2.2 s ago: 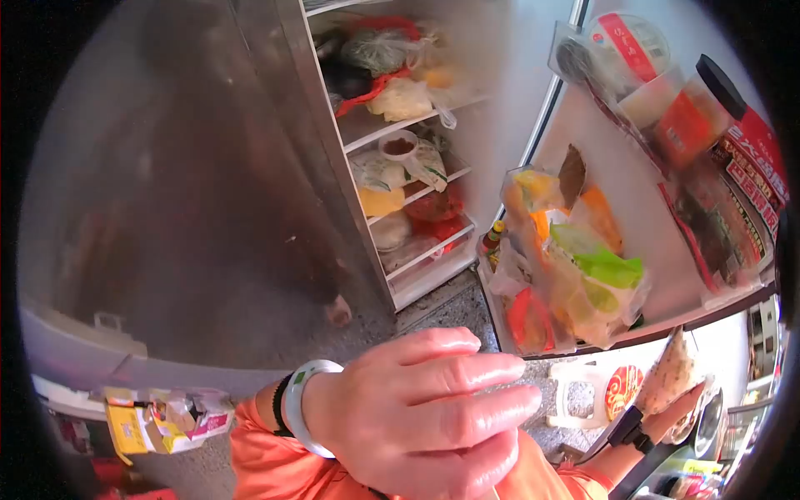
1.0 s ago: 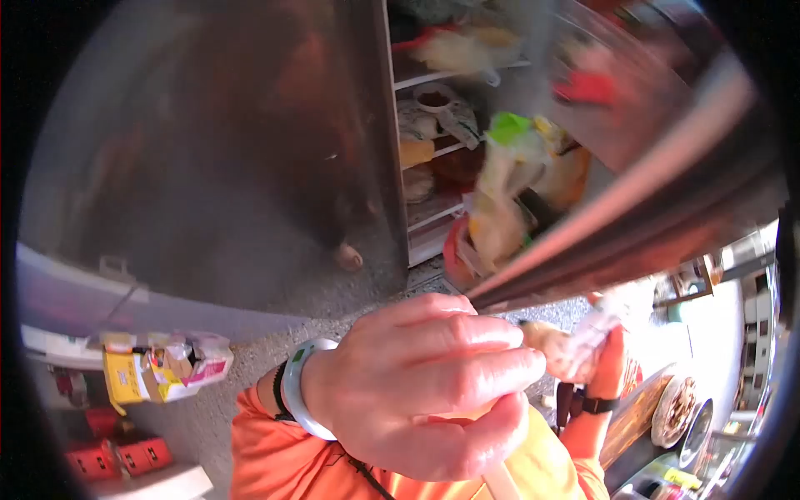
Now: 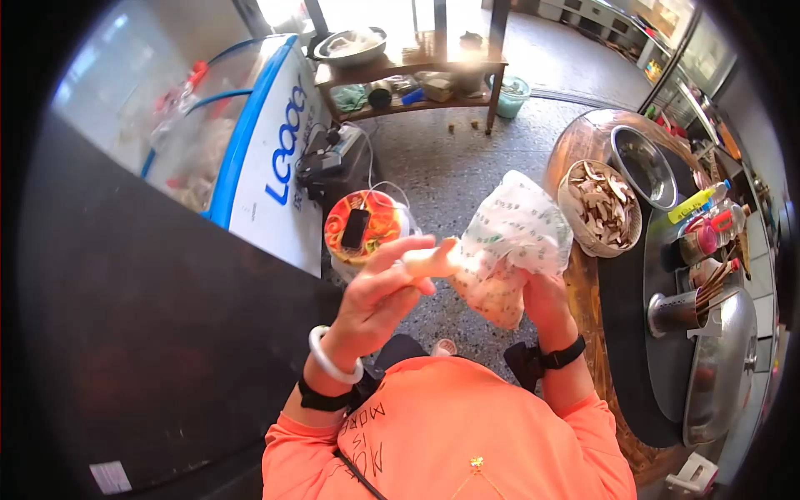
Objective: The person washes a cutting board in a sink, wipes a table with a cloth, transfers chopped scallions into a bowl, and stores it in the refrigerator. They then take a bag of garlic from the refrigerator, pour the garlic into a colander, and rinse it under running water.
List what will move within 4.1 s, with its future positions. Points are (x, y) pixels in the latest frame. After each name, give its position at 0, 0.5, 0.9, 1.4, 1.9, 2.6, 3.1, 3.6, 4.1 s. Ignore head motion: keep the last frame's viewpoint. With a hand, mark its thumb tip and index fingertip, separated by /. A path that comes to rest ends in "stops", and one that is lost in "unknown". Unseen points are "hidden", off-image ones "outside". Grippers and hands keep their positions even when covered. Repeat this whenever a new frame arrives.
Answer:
white popsicle on a wooden stick: (428, 262) (505, 102) (528, 34) (469, 17) (517, 21) (587, 0) (622, 5) outside hidden
white and green plastic garlic bag: (510, 247) (519, 152) (559, 95) (530, 54) (602, 64) (660, 76) (661, 62) (650, 42) (653, 41)
left hand: (416, 294)/(433, 281) (488, 119)/(489, 131) (514, 48)/(516, 63) (457, 23)/(460, 20) (511, 22)/(514, 20) outside (616, 2)/(617, 1) outside (633, 2)/(634, 2)
right hand: (522, 262)/(514, 237) (525, 160)/(517, 150) (529, 129)/(530, 125) (526, 64)/(530, 67) (603, 67)/(610, 75) (655, 75)/(659, 85) (660, 62)/(663, 69) (651, 42)/(653, 48) (653, 41)/(656, 46)

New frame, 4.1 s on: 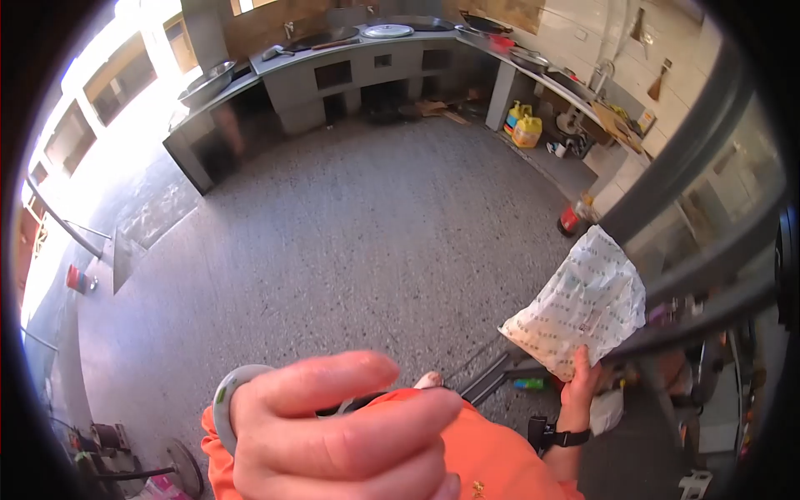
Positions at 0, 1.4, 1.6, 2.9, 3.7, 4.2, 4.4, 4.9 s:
white and green plastic garlic bag: (580, 306) (584, 78) (575, 67) (536, 61) (542, 47) (542, 50) (540, 48) (547, 55)
left hand: (432, 469)/(453, 473) (552, 42)/(554, 39) (551, 32)/(552, 33) (537, 54)/(537, 60) (536, 43)/(534, 46) (541, 45)/(541, 44) (538, 43)/(538, 39) (532, 47)/(531, 47)
right hand: (585, 348)/(590, 334) (593, 85)/(595, 88) (584, 72)/(586, 74) (546, 64)/(546, 67) (547, 48)/(550, 50) (545, 52)/(546, 52) (546, 51)/(545, 52) (559, 59)/(557, 60)

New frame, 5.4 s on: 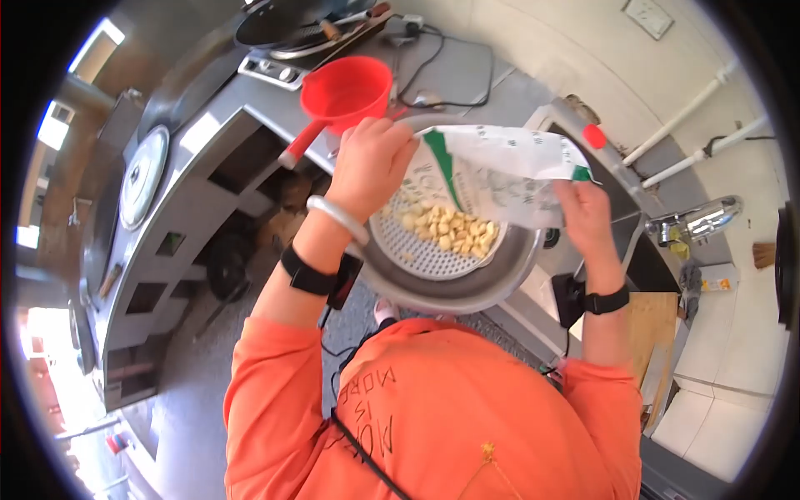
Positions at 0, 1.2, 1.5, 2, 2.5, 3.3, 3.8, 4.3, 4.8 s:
white and green plastic garlic bag: (494, 172) (598, 283) (587, 315) (630, 334) (720, 316) (684, 308) (660, 292) (667, 305) (648, 376)
white plastic colander: (438, 222) (441, 215) (448, 182) (586, 184) (621, 283) (588, 317) (611, 323) (611, 323) (591, 311)
peeled garlic cloves: (452, 230) (443, 212) (449, 179) (582, 174) (622, 281) (589, 311) (617, 320) (617, 320) (599, 305)
left hand: (412, 148)/(405, 146) (374, 192)/(380, 188) (358, 181)/(370, 167) (505, 195)/(514, 157) (587, 278)/(588, 245) (559, 305)/(557, 272) (620, 270)/(618, 272) (613, 278)/(608, 272) (560, 287)/(557, 272)
right hand: (564, 201)/(560, 185) (623, 325)/(617, 317) (602, 351)/(602, 348) (652, 370)/(650, 360) (733, 368)/(739, 354) (702, 332)/(708, 317) (683, 348)/(687, 332) (700, 363)/(701, 351) (674, 397)/(682, 394)

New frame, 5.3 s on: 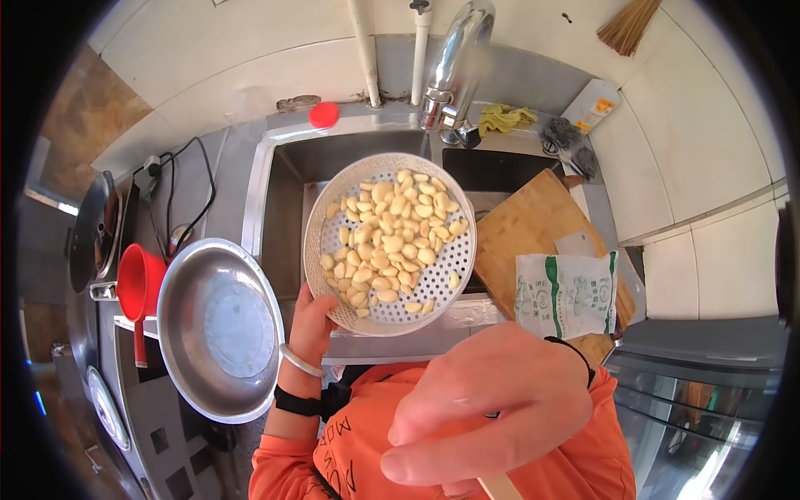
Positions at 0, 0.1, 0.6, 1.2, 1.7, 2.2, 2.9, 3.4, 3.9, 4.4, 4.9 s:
white popsicle on a wooden stick: (500, 487) (513, 446) (535, 208) (497, 117) (550, 161) (579, 177) (587, 179) (583, 180) (575, 180) (567, 181) (532, 420)
white plastic colander: (390, 244) (386, 234) (379, 204) (395, 204) (406, 217) (431, 185) (452, 196) (394, 167) (390, 147) (385, 219) (395, 213)
peeled garlic cloves: (389, 239) (384, 230) (377, 201) (388, 203) (398, 215) (407, 192) (432, 210) (377, 183) (378, 164) (366, 233) (377, 224)
left hand: (333, 301)/(331, 273) (331, 295)/(330, 269) (335, 263)/(333, 242) (348, 254)/(343, 246) (351, 267)/(345, 243) (376, 225)/(374, 215) (387, 221)/(385, 210) (336, 210)/(335, 201) (365, 197)/(364, 191) (334, 262)/(328, 246) (343, 262)/(333, 239)
right hand: (435, 464)/(406, 460) (440, 451)/(419, 451) (498, 203)/(480, 207) (487, 135)/(474, 140) (524, 178)/(513, 181) (553, 192)/(541, 193) (563, 193)/(552, 195) (558, 195)/(548, 197) (548, 199)/(535, 201) (539, 202)/(529, 201) (487, 323)/(464, 311)

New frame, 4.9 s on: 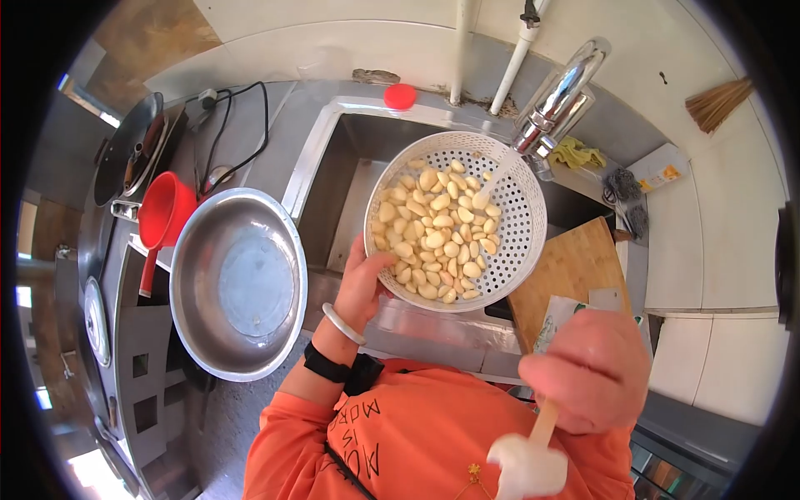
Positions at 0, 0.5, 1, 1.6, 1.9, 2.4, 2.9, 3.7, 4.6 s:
white popsicle on a wooden stick: (529, 462) (546, 490) (569, 490) stops
white plastic colander: (455, 221) (505, 224) (509, 238) (491, 246) (487, 232) (483, 225) (468, 230) (459, 233) (481, 213)
peeled garlic cloves: (436, 229) (485, 233) (494, 243) (472, 246) (468, 237) (477, 227) (472, 244) (452, 251) (467, 226)
left hand: (389, 256)/(383, 228) (440, 245)/(435, 221) (446, 246)/(442, 218) (430, 254)/(421, 219) (425, 241)/(417, 211) (416, 240)/(413, 212) (403, 249)/(404, 221) (395, 256)/(389, 228) (423, 237)/(412, 212)
right hand: (539, 376)/(531, 365) (553, 424)/(548, 417) (573, 209)/(567, 201) (532, 207)/(529, 203) (515, 220)/(514, 218) (455, 253)/(445, 249) (517, 190)/(514, 187) (471, 194)/(479, 198) (477, 206)/(472, 198)

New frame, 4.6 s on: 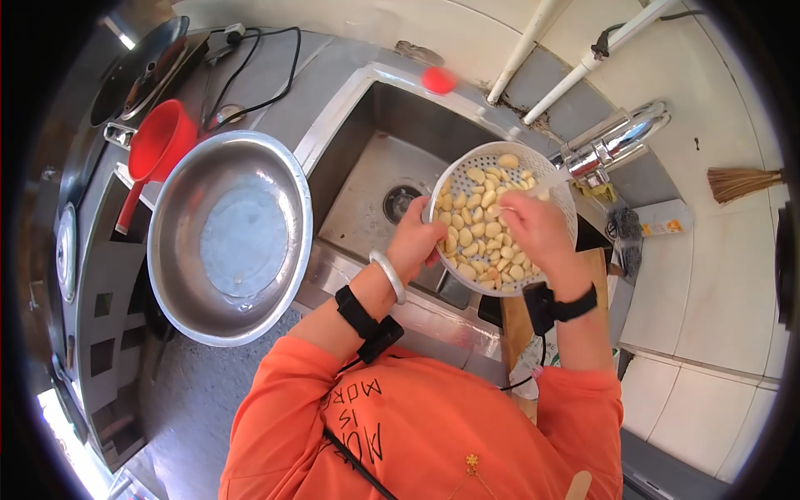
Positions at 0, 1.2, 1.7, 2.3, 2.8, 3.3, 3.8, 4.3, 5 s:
white popsicle on a wooden stick: (579, 486) (579, 486) (579, 486) (579, 486) (579, 486) (579, 486) (369, 426) (187, 285) (189, 282)
white plastic colander: (502, 219) (430, 307) stops
peeled garlic cloves: (488, 227) (420, 312) (416, 322) stops
left hand: (444, 229)/(434, 200) (367, 308)/(368, 278) (375, 499)/(436, 489) (404, 339)/(419, 318) (408, 358)/(410, 348) (414, 354)/(431, 327) outside (212, 293)/(227, 294) (211, 293)/(227, 293)
right hand: (507, 212)/(505, 203) (455, 292)/(453, 298) (425, 310)/(430, 306) (423, 332)/(411, 340) (417, 351)/(410, 356) (438, 352)/(427, 352) (464, 337)/(454, 336) (442, 317)/(430, 314) (404, 294)/(408, 297)

